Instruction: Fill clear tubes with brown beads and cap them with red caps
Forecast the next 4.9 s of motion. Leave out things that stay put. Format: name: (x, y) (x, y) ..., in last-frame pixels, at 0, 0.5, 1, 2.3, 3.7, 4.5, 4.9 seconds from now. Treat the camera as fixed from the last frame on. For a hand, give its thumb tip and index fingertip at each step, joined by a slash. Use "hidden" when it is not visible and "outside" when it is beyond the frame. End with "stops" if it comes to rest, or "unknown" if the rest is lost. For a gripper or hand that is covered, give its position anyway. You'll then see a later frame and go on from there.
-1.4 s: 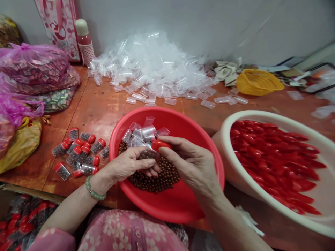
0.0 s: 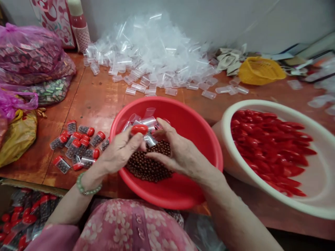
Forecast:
clear bead tube: (137, 138) (111, 129) (93, 122) stops
red cap: (139, 130) (116, 123) (98, 118) stops
clear bead tube: (150, 141) (147, 134) hidden (138, 158) (138, 146) (149, 136) (153, 143)
left hand: (142, 135)/(144, 145) (100, 132)/(96, 121) (133, 141)/(136, 139) (132, 141)/(137, 142) (135, 151)/(138, 128) (154, 143)/(156, 136) (157, 151)/(164, 145)
right hand: (150, 150)/(153, 125) (147, 143)/(145, 138) unknown

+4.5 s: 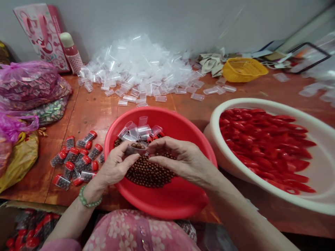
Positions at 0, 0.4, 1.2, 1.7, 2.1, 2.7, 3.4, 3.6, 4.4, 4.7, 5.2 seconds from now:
clear bead tube: (137, 148) (141, 154) (141, 155) (143, 157) (138, 147) (131, 141) (132, 146) (133, 147) stops
red cap: hidden hidden hidden hidden hidden (164, 140) (168, 137) (159, 155) (145, 155) (143, 155) (143, 158)
left hand: (141, 155)/(144, 148) (146, 162)/(153, 155) (145, 164)/(151, 159) (146, 165)/(151, 161) (143, 153)/(142, 146) (140, 151)/(139, 141) (139, 158)/(140, 141) (142, 162)/(141, 141) (150, 161)/(143, 144) (147, 160)/(141, 144) (143, 161)/(143, 145)
right hand: (150, 159)/(147, 151) (149, 160)/(143, 152) (142, 161)/(152, 160) (144, 164)/(155, 164) (147, 157)/(156, 155) (167, 144)/(162, 143) (162, 147)/(166, 149) (160, 152)/(158, 143) (149, 151)/(147, 149) (152, 159)/(141, 143) (154, 160)/(137, 147)

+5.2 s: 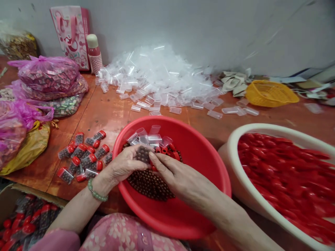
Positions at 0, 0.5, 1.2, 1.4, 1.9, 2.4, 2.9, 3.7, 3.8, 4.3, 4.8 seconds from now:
clear bead tube: (143, 155) (150, 156) (148, 160) (148, 162) (146, 157) (164, 148) (149, 159) (139, 164) (118, 159) (102, 153) (89, 149)
red cap: (153, 166) (161, 147) (153, 155) (154, 158) (149, 151) (174, 140) (153, 149) (140, 153) (121, 150) (107, 147) (96, 145)
left hand: (155, 168)/(156, 152) (157, 163)/(161, 158) (155, 165)/(155, 167) (156, 169)/(156, 169) (158, 161)/(158, 164) (138, 137)/(151, 148) (141, 138)/(159, 156) (135, 141)/(144, 154) (120, 142)/(127, 152) (105, 148)/(105, 138) (138, 163)/(141, 159)
right hand: (164, 170)/(150, 153) (165, 148)/(162, 145) (156, 157)/(150, 153) (156, 160)/(151, 155) (142, 166)/(146, 142) (152, 155)/(161, 133) (145, 164)/(148, 142) (145, 168)/(141, 144) (156, 162)/(153, 143) (159, 160)/(156, 157) (155, 159)/(152, 148)

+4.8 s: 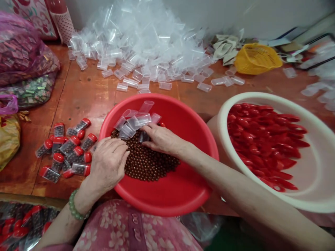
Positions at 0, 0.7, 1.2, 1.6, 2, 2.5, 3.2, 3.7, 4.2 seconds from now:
clear bead tube: (144, 137) (133, 162) (138, 159) (139, 162) (141, 154) (138, 148) (144, 155) (134, 142) (137, 149)
red cap: hidden hidden hidden hidden hidden (161, 139) (157, 141) (155, 150) hidden
left hand: (127, 153)/(129, 148) (128, 153)/(130, 151) (135, 176)/(139, 167) (136, 167)/(145, 161) (141, 161)/(145, 155) (142, 156)/(146, 149) (156, 164)/(157, 152) (145, 149)/(146, 140) (146, 158)/(151, 139)
right hand: (144, 143)/(141, 132) (133, 177)/(132, 168) (140, 172)/(135, 168) (148, 158)/(142, 153) (151, 134)/(151, 129) (164, 141)/(160, 139) (160, 142)/(159, 136) (162, 154)/(160, 152) (146, 152)/(137, 149)

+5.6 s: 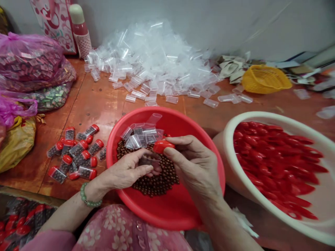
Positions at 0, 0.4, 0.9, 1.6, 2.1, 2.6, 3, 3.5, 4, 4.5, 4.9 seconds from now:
clear bead tube: (148, 162) (147, 162) (145, 161) (142, 159) (141, 161) (140, 163) (138, 164) (139, 165) (134, 166) (126, 179) (103, 167)
red cap: (163, 146) (151, 152) (150, 149) (145, 147) (145, 149) (146, 152) (145, 153) (144, 154) (137, 155) hidden hidden
left hand: (160, 167)/(162, 160) (162, 169)/(157, 167) (153, 161)/(153, 165) (134, 138)/(151, 160) (137, 139)/(152, 163) (136, 139)/(145, 171) (136, 140)/(143, 171) (141, 140)/(153, 164) (131, 148)/(132, 159) (126, 161)/(129, 177) (81, 151)/(86, 150)
right hand: (164, 147)/(167, 142) (152, 154)/(157, 151) (152, 152)/(153, 150) (134, 164)/(143, 143) (134, 167)/(136, 142) (145, 155)/(141, 149) (140, 166)/(137, 149) (136, 167)/(141, 143) (129, 169)/(129, 147) (130, 180)/(124, 164) (161, 144)/(160, 144)

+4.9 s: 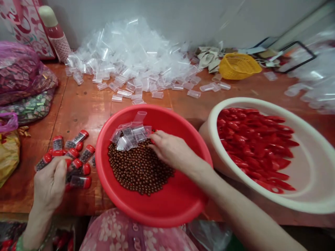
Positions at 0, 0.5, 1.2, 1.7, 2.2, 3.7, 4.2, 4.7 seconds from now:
clear bead tube: (95, 176) (69, 167) (56, 164) stops
clear bead tube: hidden (132, 143) (140, 168) (137, 175) (135, 167) (144, 173) (139, 186) (135, 165)
left hand: (68, 164)/(74, 161) (91, 159)/(94, 151) (134, 176)/(136, 159) (138, 178)/(142, 174) (130, 165)/(135, 156) (129, 150)/(134, 146) (129, 150)/(135, 148) (138, 169)/(149, 163)
right hand: (151, 143)/(150, 142) (137, 147)/(132, 141) (136, 169)/(130, 160) (145, 186)/(135, 167) (140, 178)/(132, 165) (137, 175)/(142, 170) (134, 183)/(135, 182) (134, 159)/(135, 163)

